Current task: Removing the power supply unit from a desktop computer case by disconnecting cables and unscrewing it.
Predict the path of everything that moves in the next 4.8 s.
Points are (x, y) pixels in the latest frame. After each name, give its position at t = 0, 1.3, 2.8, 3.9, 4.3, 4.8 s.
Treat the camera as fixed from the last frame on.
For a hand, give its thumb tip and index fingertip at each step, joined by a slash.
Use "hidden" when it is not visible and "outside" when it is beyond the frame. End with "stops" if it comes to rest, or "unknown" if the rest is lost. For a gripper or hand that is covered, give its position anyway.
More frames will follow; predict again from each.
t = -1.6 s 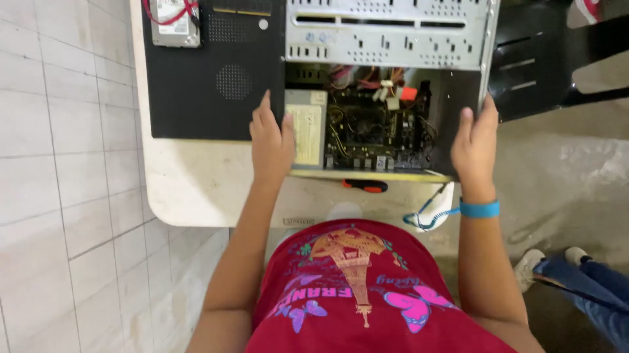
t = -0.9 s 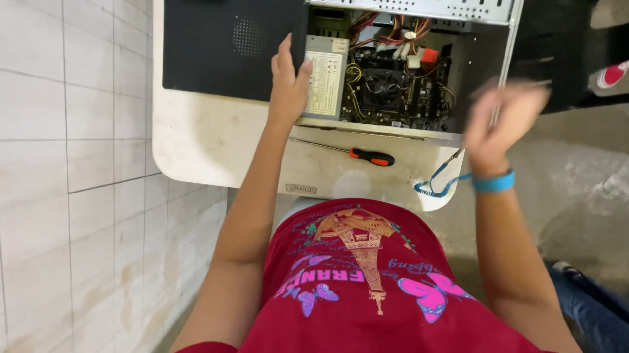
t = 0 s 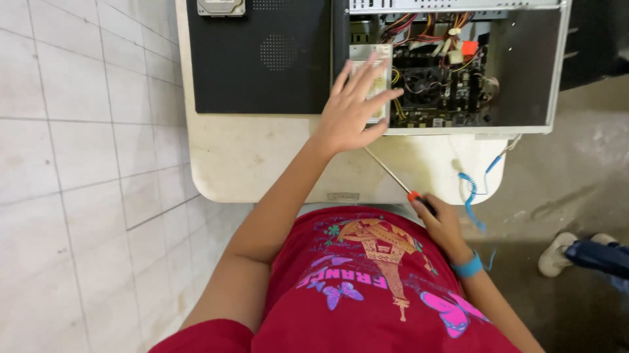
orange and black screwdriver: (405, 189) (396, 212) (401, 215) (390, 209) stops
left hand: (387, 115)/(403, 93) (385, 147)/(398, 112) (382, 138)/(393, 116) (385, 141)/(393, 116) (384, 142)/(393, 116) (386, 137)/(393, 117)
right hand: (414, 202)/(420, 215) (407, 231)/(389, 229) (406, 239)/(390, 234) (391, 230)/(385, 235) (379, 235)/(377, 233) (373, 228)/(384, 235)

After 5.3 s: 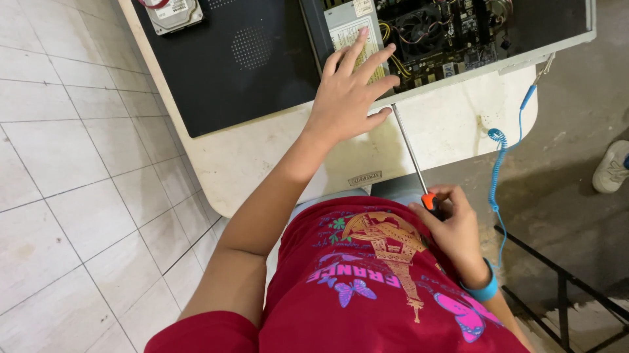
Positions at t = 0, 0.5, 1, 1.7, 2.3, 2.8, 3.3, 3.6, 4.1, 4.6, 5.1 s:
orange and black screwdriver: (422, 182) (418, 184) (425, 189) (408, 151) (396, 127) (401, 128) stops
grey power supply unit with cables: (356, 43) (356, 43) (356, 43) (356, 43) (356, 43) (356, 43) (356, 43) (361, 53) (361, 46) (363, 41) (371, 31)
small dark screw: (393, 105) (392, 106) (407, 110) hidden hidden hidden (366, 144) stops
left hand: (389, 105)/(395, 84) (386, 98)/(404, 91) (392, 125)/(403, 97) (349, 126)/(350, 107) (365, 148)/(361, 143) (374, 142)/(368, 138) (373, 83)/(359, 52) (382, 85)/outside (383, 91)/outside (378, 94)/outside (383, 66)/outside
right hand: (413, 206)/(429, 196) (413, 209)/(421, 202) (420, 218)/(427, 208) (419, 163)/(420, 148) (423, 131)/(415, 107) (423, 134)/(416, 109) (397, 55)/(394, 26) (355, 61)/outside (363, 46)/(359, 2) (389, 90)/outside (399, 85)/(376, 11)

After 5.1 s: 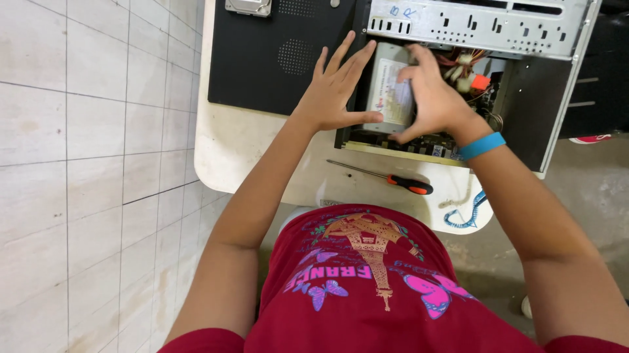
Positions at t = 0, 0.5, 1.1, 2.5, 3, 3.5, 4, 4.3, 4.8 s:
grey power supply unit with cables: (390, 90) (403, 99) (425, 92) (456, 88) (421, 60) (407, 70) (414, 78) stops
left hand: (385, 120)/(375, 45) (386, 151)/(383, 52) (401, 151)/(388, 64) (443, 169)/(412, 80) (412, 119)/(374, 65) (397, 127)/(358, 80) (394, 135)/(359, 86) (396, 142)/(359, 87) (403, 147)/(356, 89)
right hand: (392, 140)/(400, 77) (407, 152)/(427, 98) (446, 148)/(490, 90) (507, 127)/(560, 74) (547, 52)/(532, 45) (488, 94)/(491, 60) (476, 81)/(490, 85) (465, 124)/(468, 135) (457, 134)/(461, 129)

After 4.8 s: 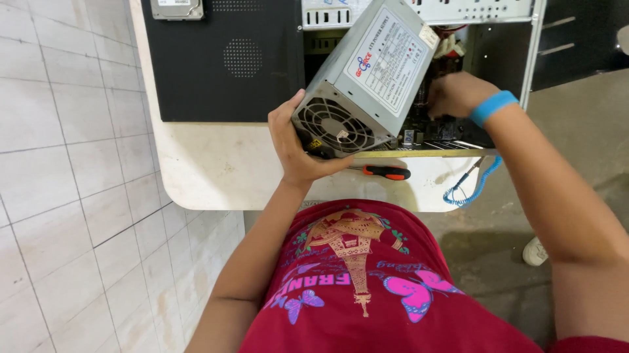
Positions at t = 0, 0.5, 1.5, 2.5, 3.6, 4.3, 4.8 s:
grey power supply unit with cables: (367, 76) (369, 74) (335, 85) (391, 92) (304, 83) (322, 85) (337, 87)
left hand: (363, 151)/(299, 100) (362, 153)/(294, 99) (342, 156)/(279, 119) (379, 170)/(320, 113) (327, 159)/(245, 116) (336, 157)/(264, 111) (341, 161)/(272, 115)
right hand: (429, 114)/(433, 106) (390, 104)/(381, 89) (414, 35)/(401, 41) (468, 48)/(458, 44) (424, 47)/(424, 41) (431, 76)/(425, 67) (441, 79)/(425, 71)

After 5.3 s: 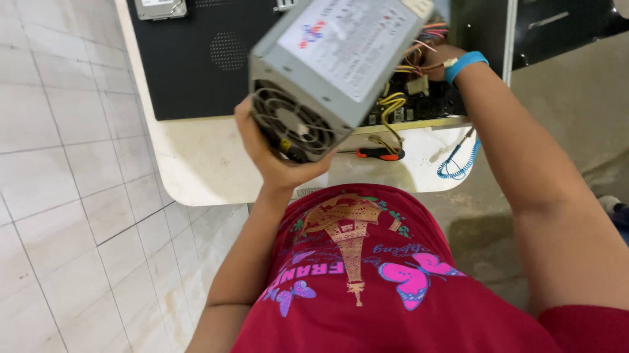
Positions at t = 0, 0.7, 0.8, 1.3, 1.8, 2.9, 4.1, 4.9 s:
grey power supply unit with cables: (334, 67) (310, 65) (304, 65) (321, 60) (319, 51) (321, 56) (341, 89) (321, 84)
left hand: (333, 146)/(264, 99) (317, 140)/(241, 96) (313, 141)/(238, 97) (328, 125)/(253, 78) (343, 122)/(259, 66) (328, 137)/(255, 86) (326, 177)/(244, 120) (312, 163)/(240, 117)
right hand: (413, 74)/(421, 62) (427, 62)/(427, 49) (430, 55)/(423, 47) (431, 32)/(426, 31) (401, 83)/(406, 17) (478, 66)/(466, 35) (428, 35)/(426, 36) (435, 57)/(433, 34)

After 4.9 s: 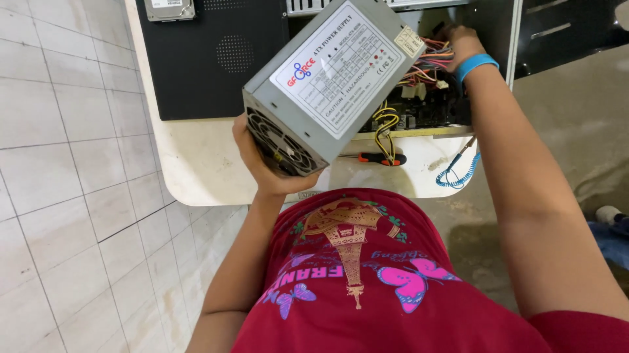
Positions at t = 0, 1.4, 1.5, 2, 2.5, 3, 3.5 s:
grey power supply unit with cables: (331, 86) (182, 64) (197, 70) (101, 127) (149, 156) (157, 127) (143, 87)
left hand: (320, 163)/(251, 116) (258, 159)/(203, 132) (255, 155)/(238, 118) (213, 205)/(89, 204) (223, 206)/(139, 188) (166, 185)/(162, 136) (142, 119)/(142, 94)
right hand: (439, 63)/(438, 41) (469, 11)/(475, 3) (451, 5)/outside (280, 94)/(268, 36) (150, 161)/(166, 118) (156, 137)/(188, 89) (131, 94)/(167, 58)

